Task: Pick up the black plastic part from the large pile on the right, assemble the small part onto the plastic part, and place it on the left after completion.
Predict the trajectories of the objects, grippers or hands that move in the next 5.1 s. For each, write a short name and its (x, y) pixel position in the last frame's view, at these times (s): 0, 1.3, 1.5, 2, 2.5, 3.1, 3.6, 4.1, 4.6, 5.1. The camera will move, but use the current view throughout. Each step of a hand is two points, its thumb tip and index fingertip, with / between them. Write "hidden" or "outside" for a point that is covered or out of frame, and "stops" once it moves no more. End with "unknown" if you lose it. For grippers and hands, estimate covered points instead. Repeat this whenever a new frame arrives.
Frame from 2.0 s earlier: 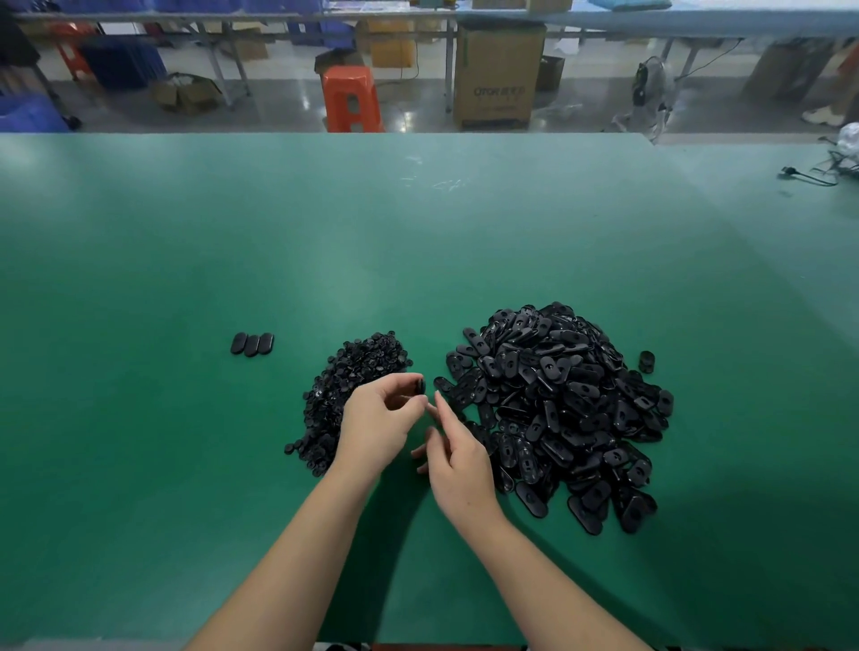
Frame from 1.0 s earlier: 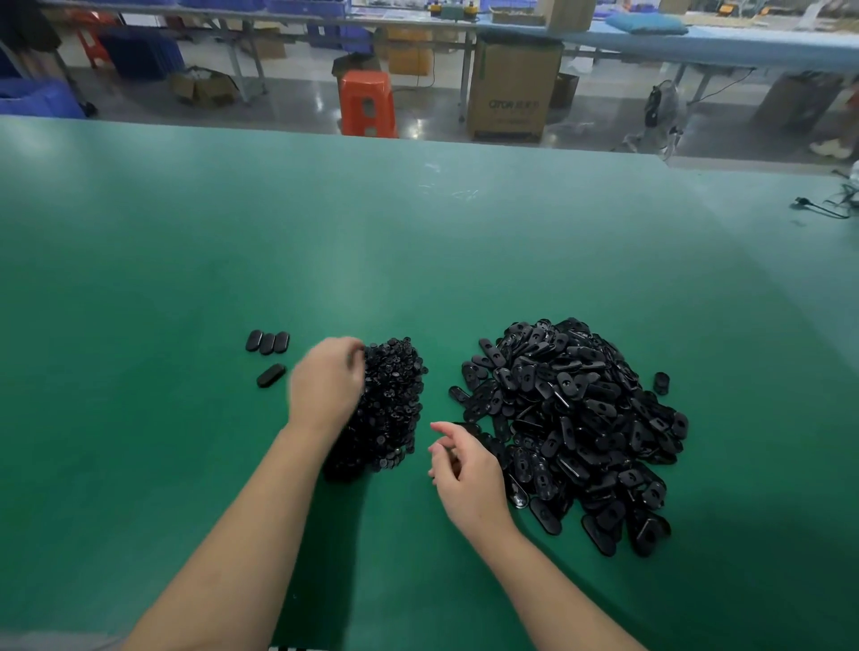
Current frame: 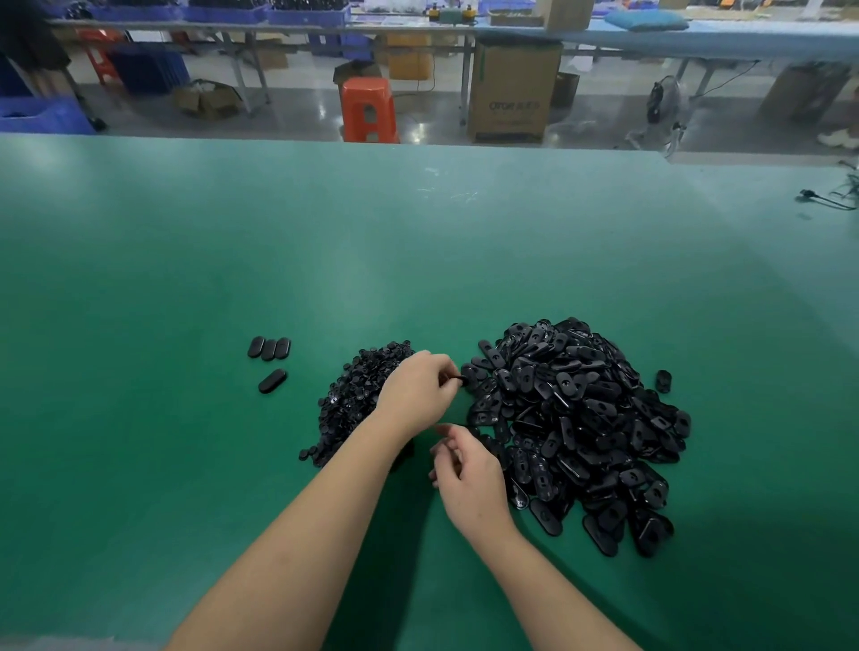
black oval plastic part: (458, 378) (451, 425) (455, 432) (453, 433) (438, 425) (439, 431) (444, 434) stops
left hand: (457, 375)/(457, 379) (450, 413)/(458, 415) (449, 423)/(459, 422) (370, 388)/(367, 388) (433, 408)/(417, 435) (429, 407)/(431, 424) (438, 420)/(446, 422) (355, 396)/(353, 383) (373, 397)/(370, 397) (378, 401)/(369, 402)
right hand: (442, 448)/(429, 433) (459, 432)/(443, 459) (457, 436)/(444, 457) (454, 442)/(445, 441) (453, 441)/(441, 420) (452, 445)/(436, 424) (447, 446)/(439, 434) (448, 443)/(445, 450) stops

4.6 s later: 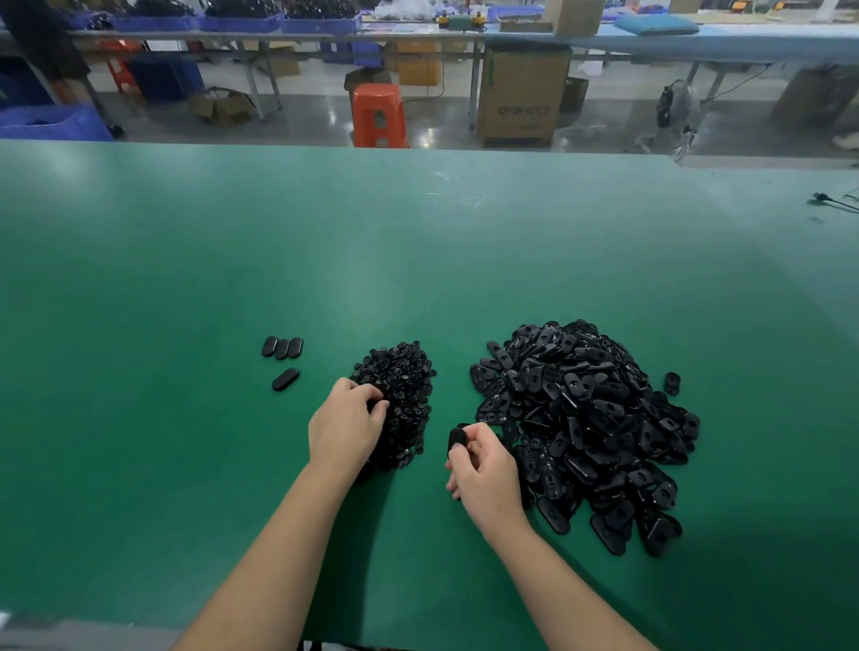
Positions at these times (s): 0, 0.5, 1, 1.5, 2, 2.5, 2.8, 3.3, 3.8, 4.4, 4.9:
black oval plastic part: (456, 438) (454, 437) (455, 433) (470, 424) (472, 427) (465, 430) (466, 428) (463, 426) (464, 426) (461, 426) (457, 429)
small black round insert: hidden hidden (378, 388) (460, 428) (459, 431) hidden hidden hidden hidden hidden hidden
left hand: (383, 396)/(379, 396) (388, 399)/(379, 401) (371, 385)/(371, 392) (450, 431)/(462, 426) (455, 440)/(460, 436) (452, 439)/(456, 437) (451, 433)/(459, 426) (457, 432)/(452, 417) (456, 431)/(453, 421) (452, 431)/(452, 426) (451, 436)/(452, 444)
right hand: (456, 448)/(454, 455) (452, 444)/(450, 452) (454, 440)/(449, 446) (465, 438)/(468, 414) (470, 438)/(467, 427) (473, 430)/(469, 436) (476, 431)/(468, 434) (470, 432)/(463, 433) (472, 433)/(465, 436) (464, 435)/(454, 434) (460, 443)/(450, 429)

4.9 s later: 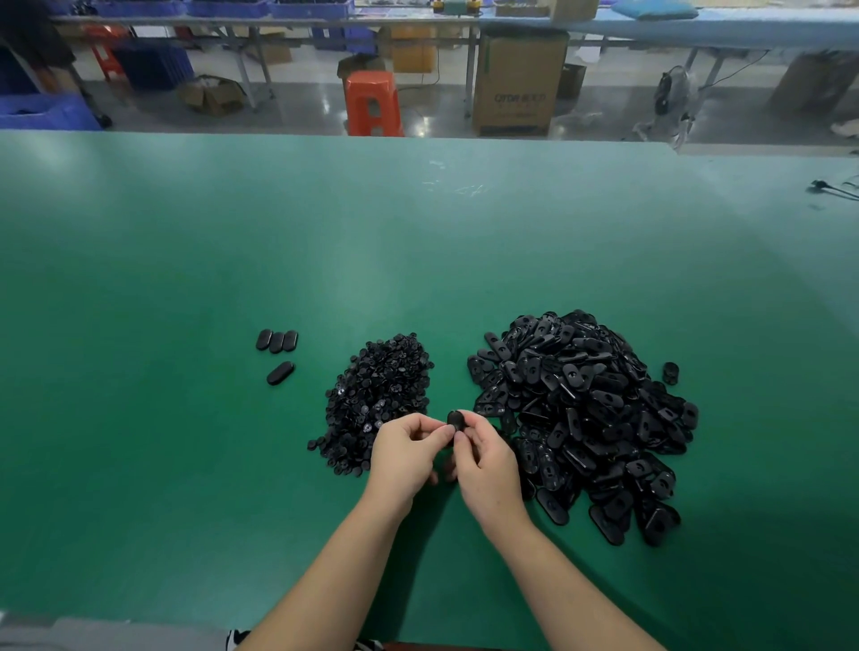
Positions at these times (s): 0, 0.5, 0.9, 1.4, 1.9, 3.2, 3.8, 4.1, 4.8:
left hand: (449, 428)/(450, 436) (456, 433)/(461, 435) (456, 434)/(462, 437) (460, 433)/(467, 435) stops

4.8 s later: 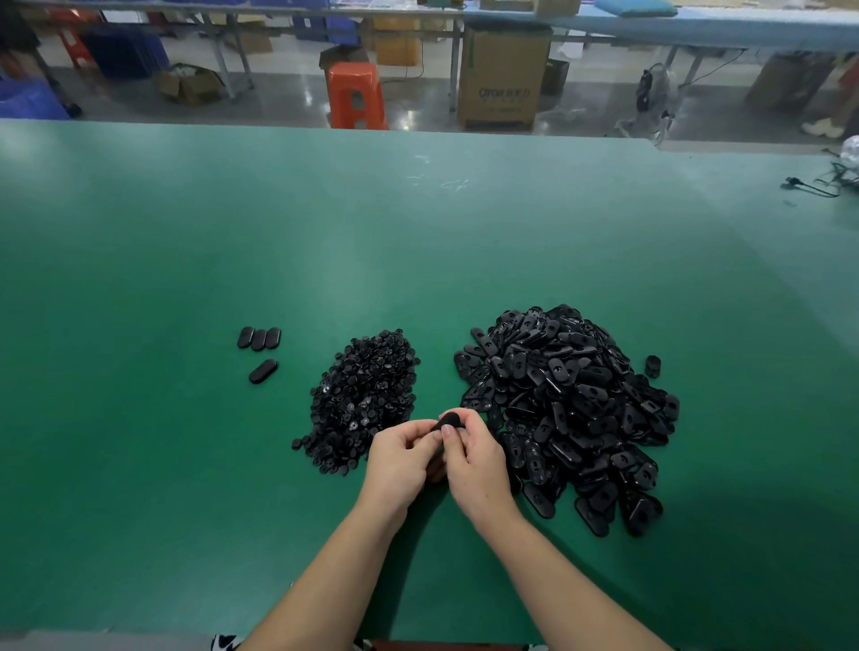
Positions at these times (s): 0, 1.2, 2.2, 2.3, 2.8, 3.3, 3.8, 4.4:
black oval plastic part: (448, 421) (447, 420) (273, 382) (274, 383) (276, 376) (278, 369) stops
left hand: (445, 433)/(460, 430) (435, 430)/(447, 434) (266, 378)/(259, 374) (259, 380)/(260, 378) (283, 385)/(288, 362) (490, 399)/(486, 387) (476, 390)/(480, 385) (439, 386)/(445, 376)
right hand: (447, 429)/(441, 425) (440, 429)/(431, 418) (440, 431)/(427, 424) (440, 431)/(427, 426) (435, 434)/(424, 433) (433, 448)/(435, 458) (427, 454)/(432, 456) (454, 427)/(437, 428)

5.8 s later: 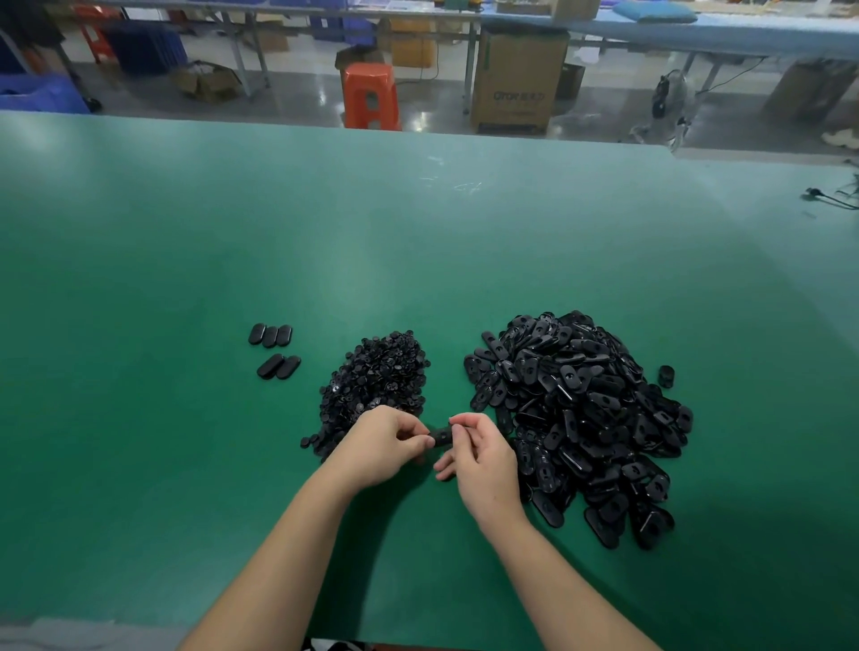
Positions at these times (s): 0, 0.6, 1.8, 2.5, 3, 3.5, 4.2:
small black round insert: hidden hidden (361, 383) (408, 413) (418, 413) (422, 423) hidden
left hand: (430, 439)/(423, 457) (365, 400)/(359, 398) (355, 386)/(363, 385) (404, 419)/(410, 409) (413, 419)/(419, 410) (417, 426)/(419, 425) (430, 433)/(432, 435)

